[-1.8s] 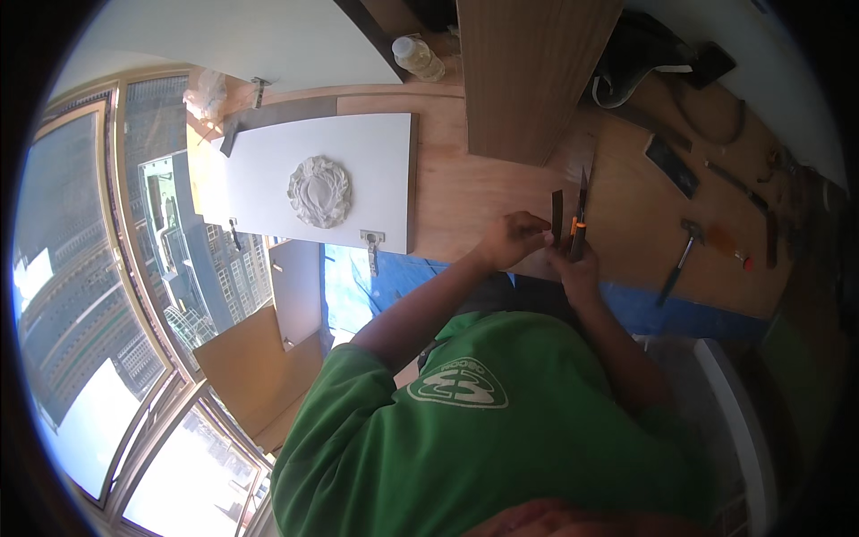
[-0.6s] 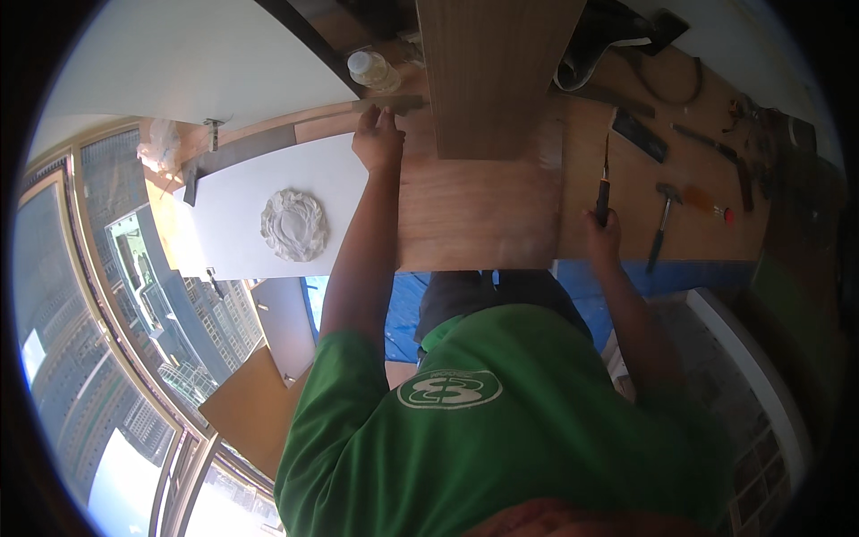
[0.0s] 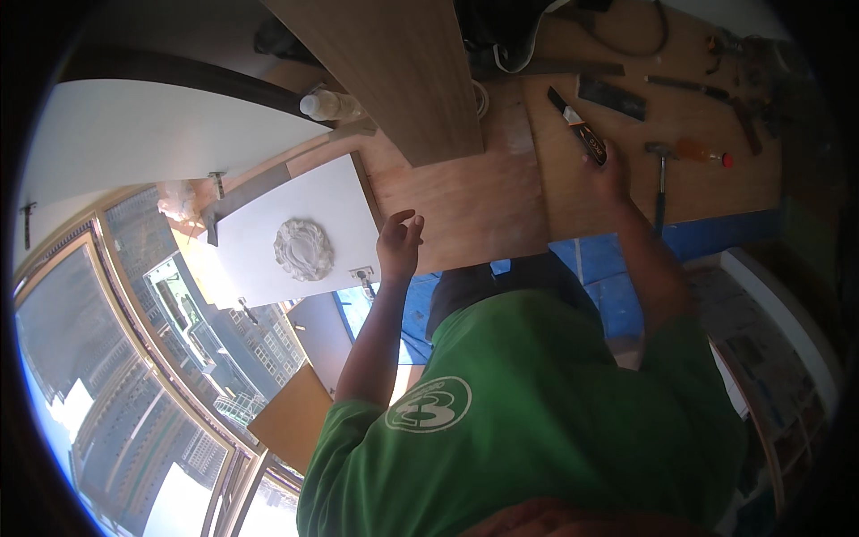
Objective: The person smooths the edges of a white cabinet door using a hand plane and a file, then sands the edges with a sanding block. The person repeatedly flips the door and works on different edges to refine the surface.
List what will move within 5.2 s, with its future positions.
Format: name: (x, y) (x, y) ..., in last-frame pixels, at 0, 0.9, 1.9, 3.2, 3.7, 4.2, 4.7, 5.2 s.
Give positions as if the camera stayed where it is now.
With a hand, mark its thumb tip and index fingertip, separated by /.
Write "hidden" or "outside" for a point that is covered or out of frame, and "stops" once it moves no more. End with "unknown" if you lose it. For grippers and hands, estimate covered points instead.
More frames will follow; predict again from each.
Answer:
white cabinet door with wood-grain face, marked 9KC: (396, 54) outside (243, 305) (359, 411) (301, 343) (294, 270) (309, 240) (382, 230)
black and orange utility knife: (580, 129) (596, 70) (597, 145) (610, 154) stops
left hand: (417, 218)/(412, 215) outside (131, 376)/(156, 297) (212, 467)/(230, 435) (181, 395)/(194, 384) (197, 339)/(214, 301) (232, 252)/(242, 231) (316, 228)/(329, 202)
right hand: (585, 156)/(602, 143) (605, 102)/(619, 92) (596, 174)/(613, 160) (552, 199)/(551, 202) (547, 164)/(527, 174) (551, 177)/(533, 193) (558, 200)/(544, 201) (594, 237)/(587, 225)

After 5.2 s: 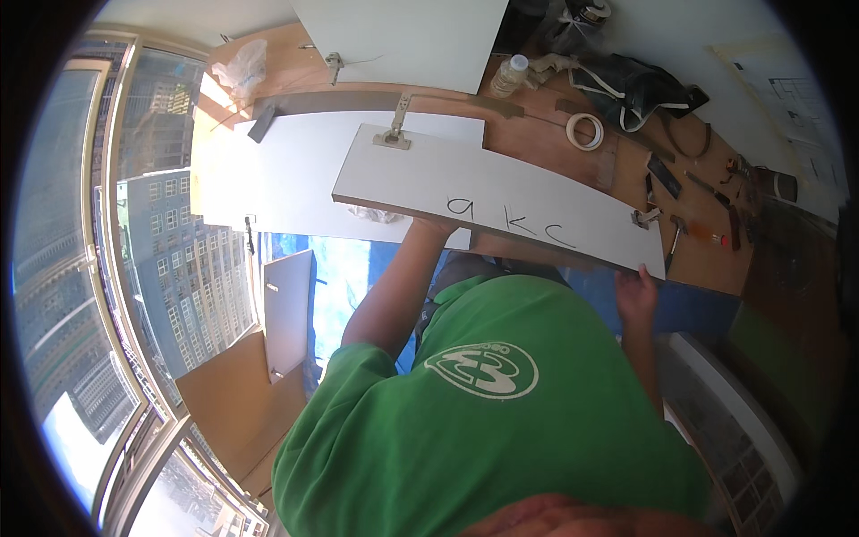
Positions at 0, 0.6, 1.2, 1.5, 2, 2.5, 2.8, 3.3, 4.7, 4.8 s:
left hand: (427, 164)/(450, 148) (377, 182)/(399, 174) (373, 197)/(387, 190) (362, 215)/(386, 223) (381, 213)/(390, 222) (427, 248)/(424, 262) (475, 262)/(478, 280) (595, 231)/(591, 194) (588, 212)/(583, 190) (590, 213)/(584, 189)
right hand: (643, 265)/(636, 257) (598, 246)/(591, 238) (583, 242)/(578, 236) (576, 244)/(570, 242) (578, 240)/(564, 248) (570, 298)/(569, 299) (551, 353)/(551, 352) (577, 317)/(580, 309) (641, 215)/(654, 209) (642, 216)/(655, 210)

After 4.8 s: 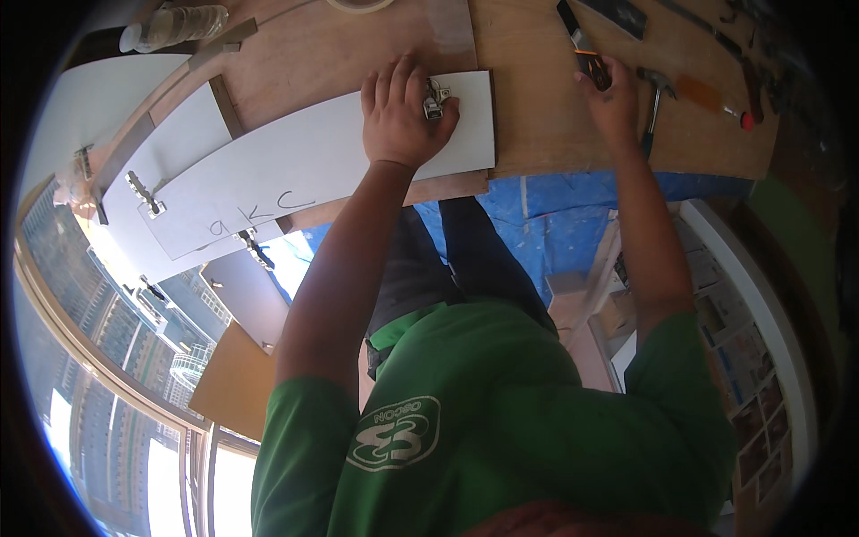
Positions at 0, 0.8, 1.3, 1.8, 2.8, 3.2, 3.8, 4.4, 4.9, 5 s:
white cabinet door with wood-grain face, marked 9KC: (298, 161) (283, 161) (285, 161) (273, 169) (285, 163) (296, 145) (298, 140) stops
black and orange utility knife: (587, 54) (599, 67) (607, 94) stops
wooden hand plane: (753, 89) (753, 89) (753, 89) (737, 77) (688, 220) (543, 143) (503, 59) (490, 94) (491, 107) (491, 109)
left hand: (450, 101)/(422, 68) (431, 104)/(407, 66) (432, 101)/(406, 61) (419, 103)/(376, 58) (432, 96)/(398, 48) (446, 106)/(434, 55) (451, 97)/(445, 66) (440, 91)/(437, 54) stops
right hand: (576, 72)/(601, 58) (596, 101)/(606, 108) (717, 156)/(725, 160) (735, 96)/(742, 88) (701, 237)/(653, 201) (553, 151)/(549, 145) (484, 71)/(524, 71) (484, 69)/(525, 61) (483, 76)/(527, 65) (484, 81)/(528, 72)

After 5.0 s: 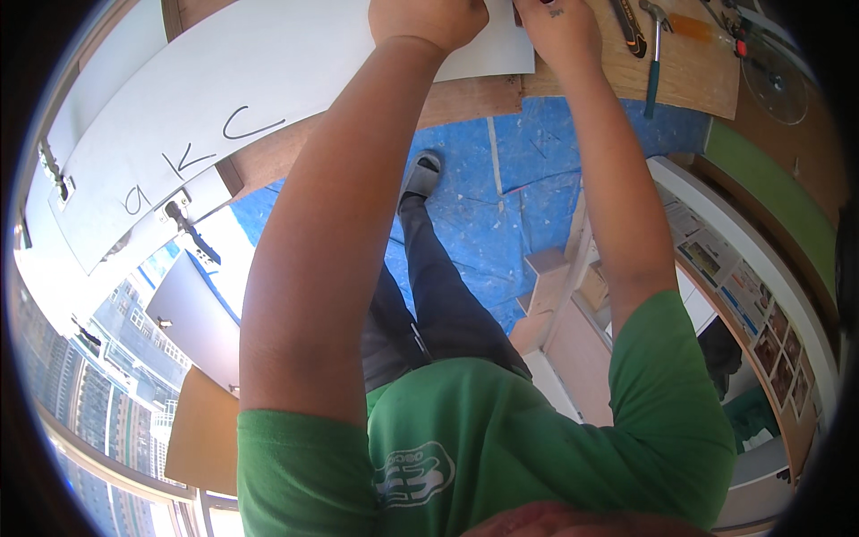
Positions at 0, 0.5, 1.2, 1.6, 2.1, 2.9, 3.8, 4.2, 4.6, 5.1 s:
wooden hand plane: (518, 12) (538, 27) (595, 59) outside (516, 8) (533, 17) (580, 122) (545, 5) (522, 4) (520, 23)
right hand: outside (510, 46)/(547, 53) (581, 71)/(570, 64) outside outside outside (568, 142)/(564, 129) outside outside outside

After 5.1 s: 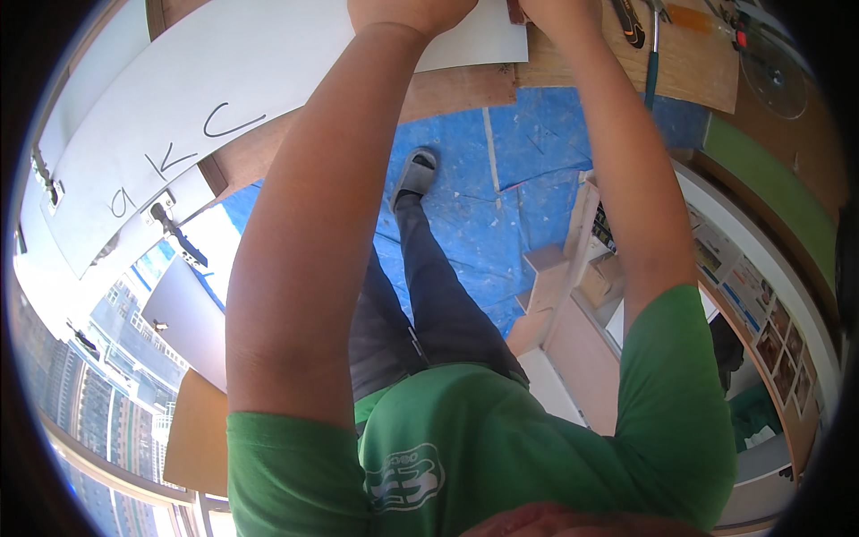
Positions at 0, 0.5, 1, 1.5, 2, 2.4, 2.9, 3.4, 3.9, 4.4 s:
white cabinet door with wood-grain face, marked 9KC: (228, 71) (230, 66) (226, 66) (227, 70) (226, 70) (235, 60) (249, 67) stops
wooden hand plane: (515, 11) (539, 77) outside outside (517, 20) (546, 71) (565, 167) (495, 168) (419, 167) (399, 183)
left hand: outside outside outside outside outside outside (510, 77)/(495, 17) (504, 226)/(445, 174) (433, 202)/(403, 185) (395, 217)/(408, 210)
right hand: outside (518, 95)/(548, 92) outside outside outside (525, 89)/(557, 70) (575, 185)/(552, 159) (509, 185)/(492, 180) (497, 171)/(489, 175) (472, 152)/(478, 140)

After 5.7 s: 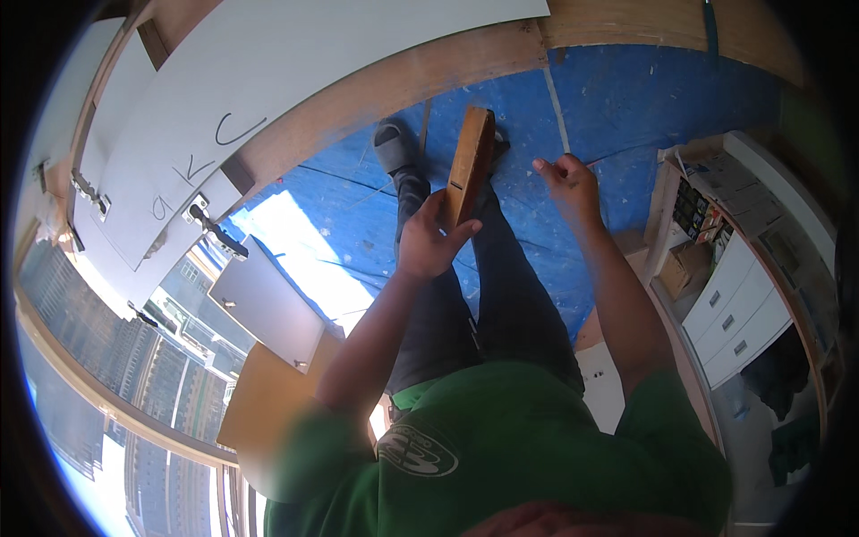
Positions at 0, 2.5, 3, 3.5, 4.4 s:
white cabinet door with wood-grain face, marked 9KC: (244, 78) hidden hidden (207, 106) hidden
wooden hand plane: (468, 168) outside outside (616, 25) outside

